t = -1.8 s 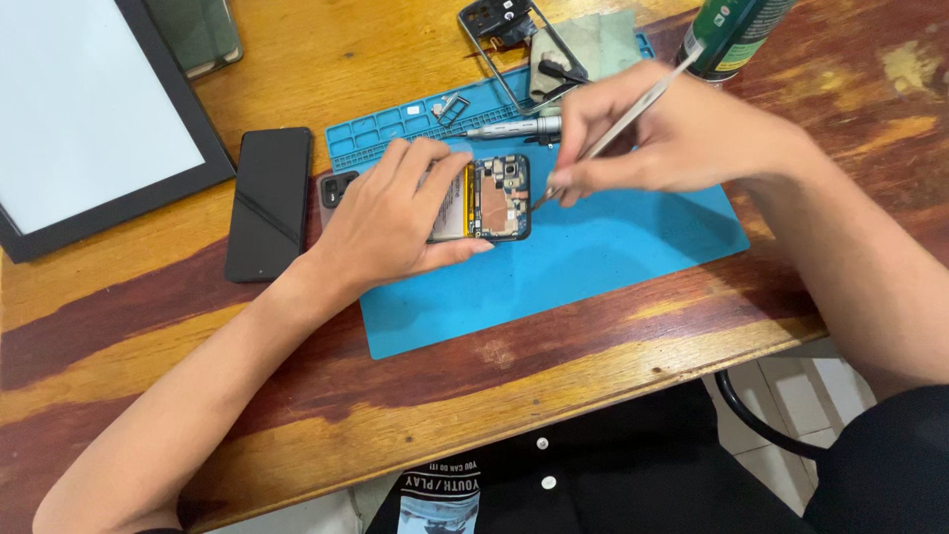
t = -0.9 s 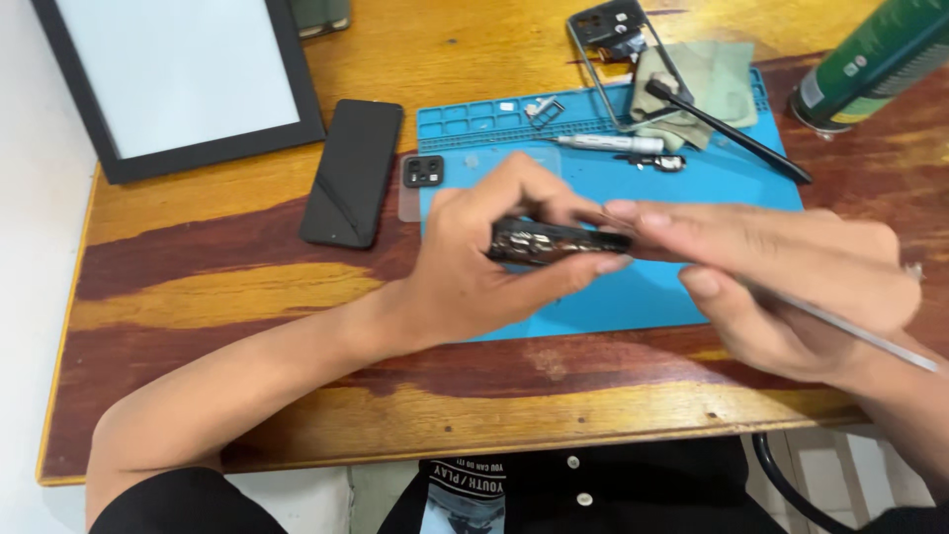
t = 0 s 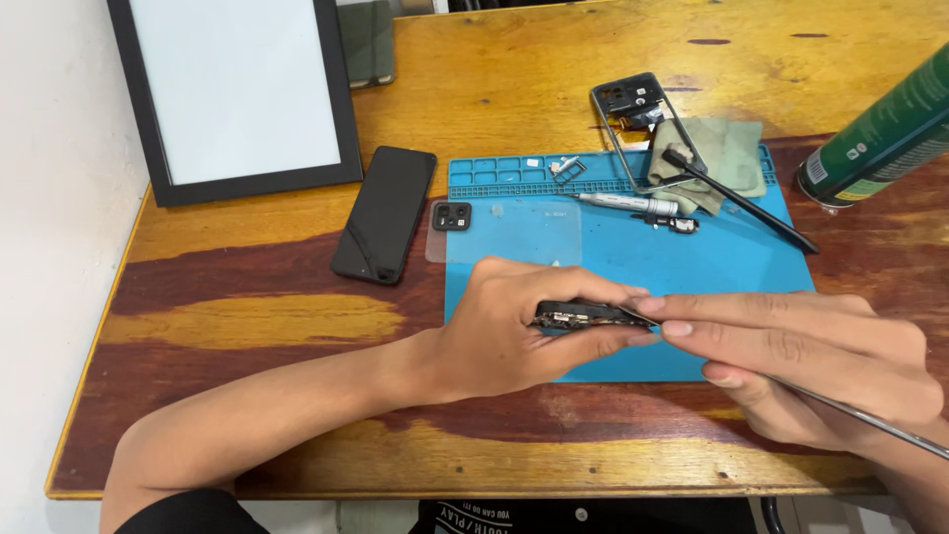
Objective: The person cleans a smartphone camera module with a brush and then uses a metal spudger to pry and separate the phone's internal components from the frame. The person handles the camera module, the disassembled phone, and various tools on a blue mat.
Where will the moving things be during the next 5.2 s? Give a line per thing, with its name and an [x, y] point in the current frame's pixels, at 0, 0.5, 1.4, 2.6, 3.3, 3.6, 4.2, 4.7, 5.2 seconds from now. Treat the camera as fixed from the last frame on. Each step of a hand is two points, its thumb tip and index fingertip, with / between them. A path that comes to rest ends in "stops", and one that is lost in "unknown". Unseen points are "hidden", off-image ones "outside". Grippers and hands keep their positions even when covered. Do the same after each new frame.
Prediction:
opened smartphone with exposed battery: [586, 316] [586, 321] [586, 313] [583, 336] [582, 323] [583, 312] [584, 316] [576, 316] [574, 314]
thin metal spudger: [786, 384] [803, 396] [810, 385] [794, 417] [777, 432] [793, 420] [783, 432] [772, 434] [773, 426]
left hand: [630, 342]/[636, 297] [632, 345]/[634, 306] [623, 335]/[629, 307] [635, 367]/[630, 327] [632, 344]/[632, 309] [623, 325]/[619, 300] stops
right hand: [695, 359]/[673, 321] [708, 349]/[684, 322] [719, 341]/[701, 326] [682, 382]/[671, 352] [667, 383]/[658, 345] [682, 370]/[670, 329] [667, 379]/[664, 331] [651, 372]/[651, 333] [653, 368]/[644, 331]

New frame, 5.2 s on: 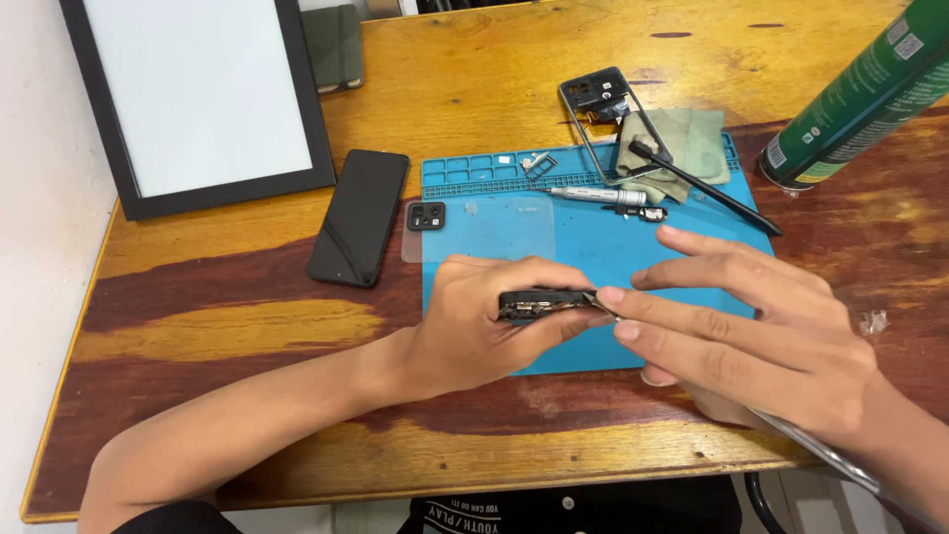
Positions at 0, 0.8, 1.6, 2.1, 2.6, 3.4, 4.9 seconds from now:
opened smartphone with exposed battery: [546, 304] [532, 274] [507, 262] [548, 308] [526, 275] [535, 291] [525, 275]
thin metal spudger: [737, 403] [723, 360] [653, 326] [676, 327] [678, 345] [666, 335] [670, 364]
left hand: [598, 319]/[587, 288] [579, 282]/[568, 261] [542, 233]/[539, 225] [593, 330]/[598, 299] [570, 276]/[576, 255] [578, 304]/[585, 282] [569, 270]/[574, 252]
right hand: [622, 353]/[611, 317] [629, 297]/[612, 277] [594, 280]/[596, 263] [624, 268]/[616, 274] [624, 286]/[607, 246] [620, 278]/[610, 272] [617, 294]/[623, 299]

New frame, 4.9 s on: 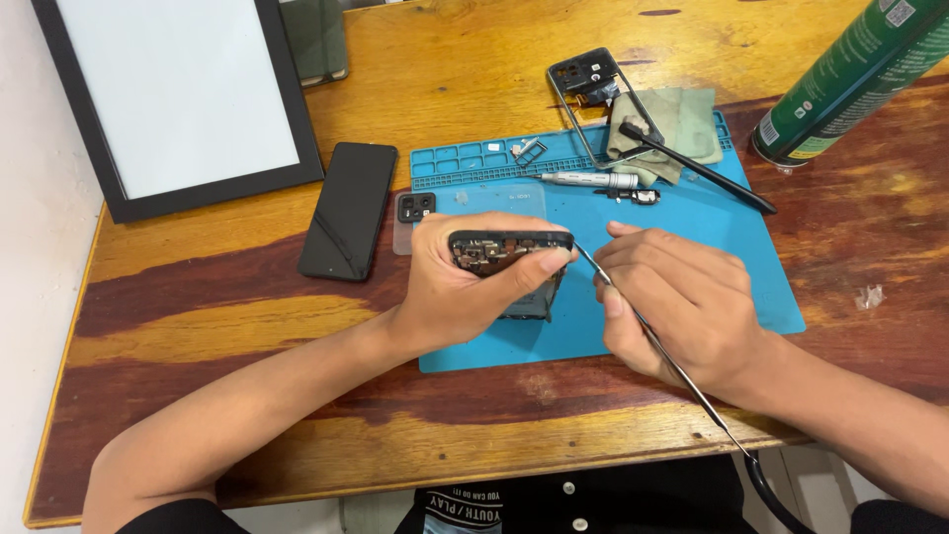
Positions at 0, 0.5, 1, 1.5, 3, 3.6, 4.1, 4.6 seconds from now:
opened smartphone with exposed battery: [512, 266] [499, 252] [478, 232] [477, 232] [490, 227] [509, 232] [529, 276] [509, 292]
thin metal spudger: [661, 350] [626, 335] [602, 338] [602, 332] [633, 266] [585, 227] [594, 251] [685, 202]
left hand: [556, 259]/[561, 240] [533, 214]/[542, 205] [487, 159]/[502, 171] [476, 155]/[493, 165] [443, 154]/[472, 137] [511, 219]/[486, 161] [517, 323]/[505, 217] [496, 340]/[509, 249]
right hand: [605, 281]/[612, 286] [579, 281]/[595, 288] [558, 300]/[578, 303] [555, 297]/[573, 302] [562, 285]/[576, 271] [553, 320]/[551, 218] [601, 322]/[542, 241] [617, 203]/[614, 204]

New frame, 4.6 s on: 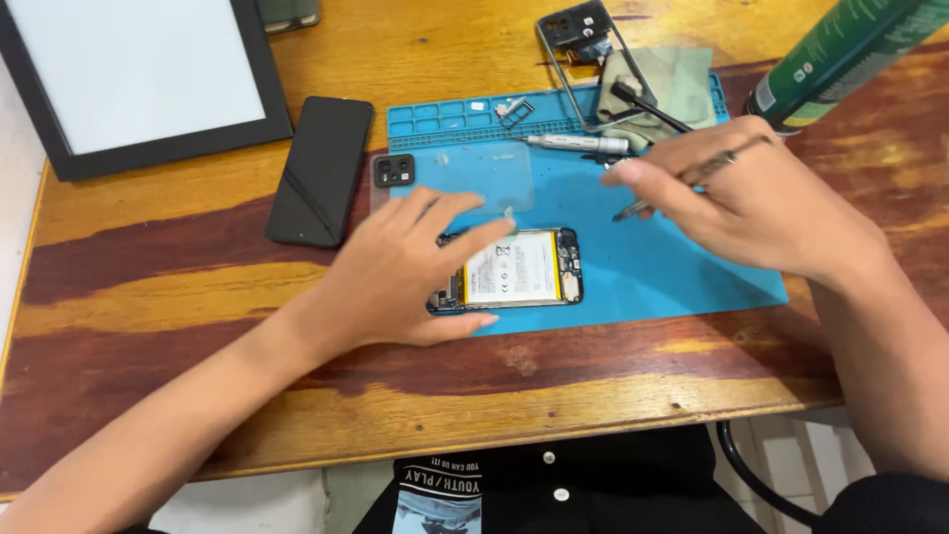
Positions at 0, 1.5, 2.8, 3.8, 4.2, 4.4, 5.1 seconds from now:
opened smartphone with exposed battery: [503, 270] [513, 258] [509, 249] stops
thin metal spudger: [692, 177] [658, 192] [660, 199] [671, 218] [673, 207] stops
left hand: [488, 319]/[504, 224] [493, 304]/[528, 265] [502, 292]/[526, 254] [495, 294]/[525, 251] stops
right hand: [621, 176]/[616, 178] [610, 198]/[584, 218] [596, 214]/[604, 262] [623, 263]/[588, 255] [623, 242]/[596, 245] [623, 239]/[597, 244] [617, 244]/[594, 252]

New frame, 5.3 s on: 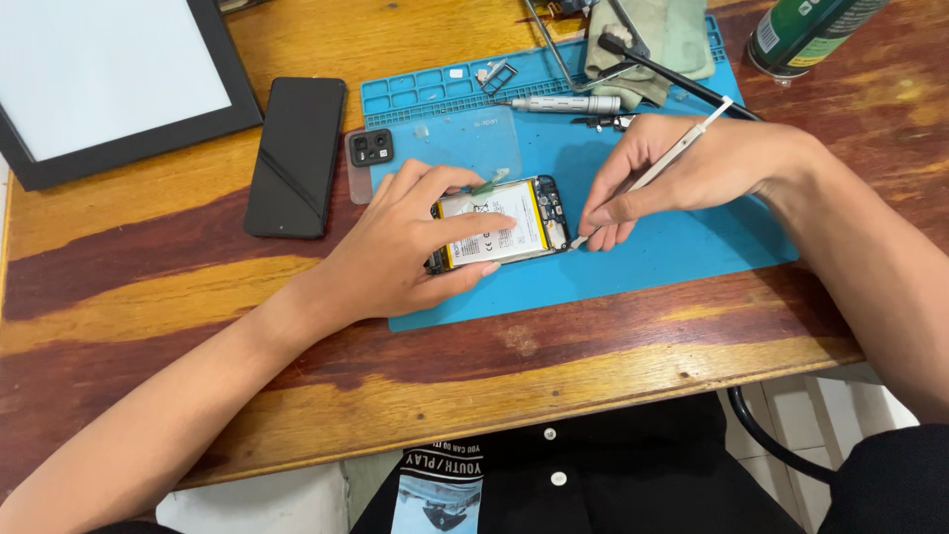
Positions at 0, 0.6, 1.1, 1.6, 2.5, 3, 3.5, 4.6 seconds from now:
opened smartphone with exposed battery: [491, 225] [488, 222] [486, 219] [479, 213] stops
thin metal spudger: [652, 172] [656, 167] [649, 159] [645, 146] [640, 146] [644, 147] [646, 141] [663, 149]
left hand: [479, 276]/[507, 228] [480, 271]/[505, 224] [484, 266]/[501, 221] [481, 263]/[491, 215] stops
right hand: [603, 217]/[579, 228] [625, 209]/[594, 210] [615, 191]/[591, 200] [611, 172]/[589, 182] [604, 176]/[587, 185] [606, 173]/[586, 185] [607, 169]/[588, 181] [631, 186]/[603, 185]

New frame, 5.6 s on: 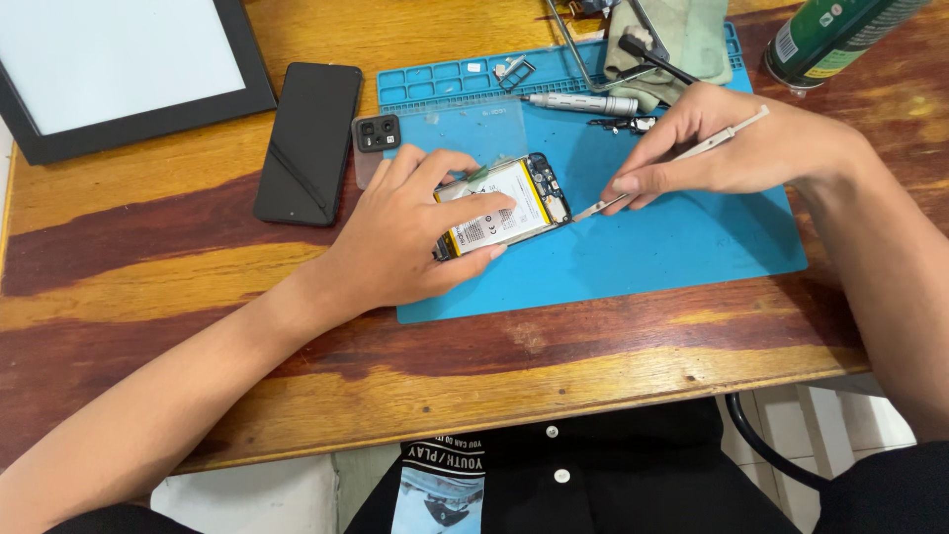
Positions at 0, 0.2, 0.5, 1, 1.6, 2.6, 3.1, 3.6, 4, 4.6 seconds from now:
opened smartphone with exposed battery: [494, 209] [490, 213] [490, 212] [489, 214] [489, 214] [486, 219] [489, 216] [484, 222] [474, 229] [463, 229]
thin metal spudger: [670, 165] [666, 174] [667, 194] [652, 217] [650, 225] [649, 213] [647, 230] [619, 249] [600, 264] [554, 292]
left hand: [492, 252]/[505, 210] [479, 230]/[502, 210] [477, 242]/[503, 212] [478, 247]/[501, 214] [479, 247]/[503, 214] [475, 250]/[499, 217] [478, 250]/[503, 216] [472, 235]/[499, 215] [450, 207]/[491, 196] [439, 181]/[476, 186]
right hand: [628, 191]/[608, 189] [627, 212]/[605, 196] [619, 231]/[596, 214] [601, 248]/[579, 231] [597, 251]/[574, 233] [599, 245]/[580, 228] [592, 259]/[571, 240] [576, 274]/[554, 255] [565, 283]/[542, 270] [520, 301]/[499, 288]

